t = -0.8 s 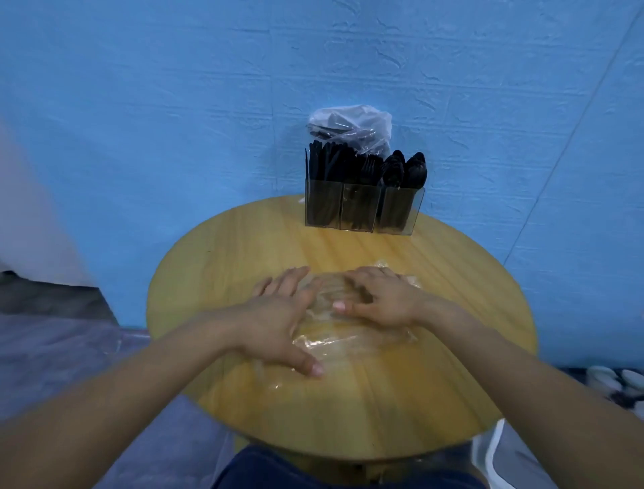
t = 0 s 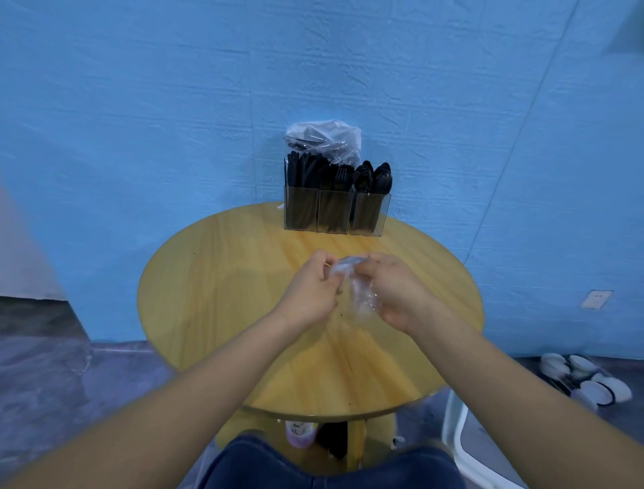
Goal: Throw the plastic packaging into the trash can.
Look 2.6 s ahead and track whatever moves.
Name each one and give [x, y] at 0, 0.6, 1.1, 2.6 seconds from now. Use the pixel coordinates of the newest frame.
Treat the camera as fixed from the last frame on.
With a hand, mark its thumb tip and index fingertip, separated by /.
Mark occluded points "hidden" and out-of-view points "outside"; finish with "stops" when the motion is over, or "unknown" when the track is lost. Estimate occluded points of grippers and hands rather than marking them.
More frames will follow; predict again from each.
clear plastic packaging: [354, 282] [512, 294] [620, 415] [491, 452]
gray trash can swing lid: [495, 446] [495, 446] [495, 446] [497, 415]
left hand: [341, 268]/[343, 268] [504, 323]/[494, 258] [550, 418]/[553, 401] [477, 435]/[488, 417]
right hand: [353, 269]/[339, 269] [504, 278]/[514, 280] [611, 400]/[629, 407] [509, 465]/[504, 456]

